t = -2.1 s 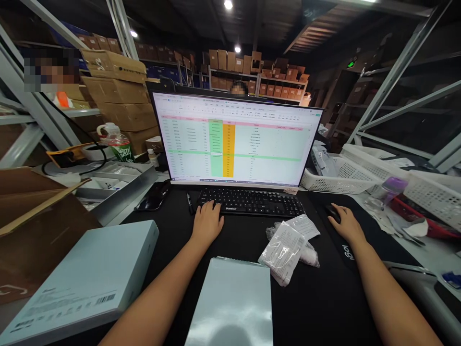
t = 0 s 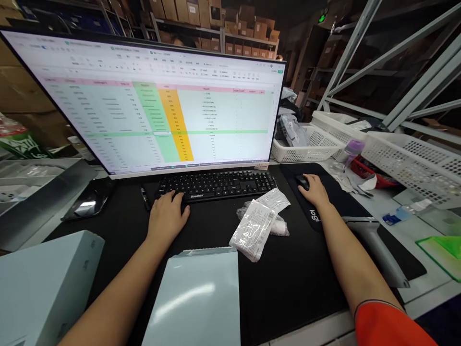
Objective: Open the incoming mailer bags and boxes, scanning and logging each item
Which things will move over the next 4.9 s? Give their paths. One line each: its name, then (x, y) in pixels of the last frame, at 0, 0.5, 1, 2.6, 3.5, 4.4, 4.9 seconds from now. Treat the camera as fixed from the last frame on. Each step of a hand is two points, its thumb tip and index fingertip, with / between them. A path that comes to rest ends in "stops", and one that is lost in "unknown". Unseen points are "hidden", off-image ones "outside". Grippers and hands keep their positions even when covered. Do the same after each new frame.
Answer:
gray barcode scanner: (375, 245) (375, 245) hidden hidden (361, 223) stops
left hand: (186, 205)/(180, 193) (186, 206)/(181, 194) (195, 199)/(193, 192) (177, 202)/(174, 192) (182, 205)/(178, 192) stops
right hand: (299, 186)/(302, 175) (305, 176)/(311, 166) unknown

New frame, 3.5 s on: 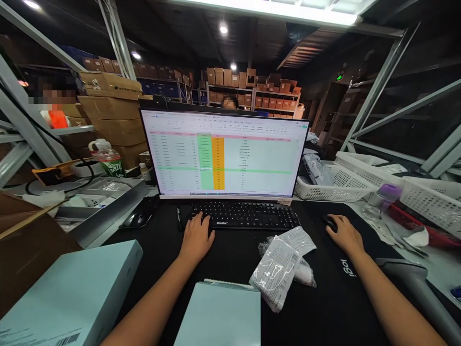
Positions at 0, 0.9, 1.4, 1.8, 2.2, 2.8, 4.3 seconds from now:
bunch of clear plastic packets: (283, 265) (283, 265) (283, 265) (283, 265) (283, 265) (283, 265) (288, 256)
right hand: (328, 225)/(328, 216) (299, 218)/(295, 210) (259, 212)/(253, 205) (277, 216)/(271, 212) (290, 206)/(284, 206) (274, 215)/(269, 217) (293, 240)/(293, 237)

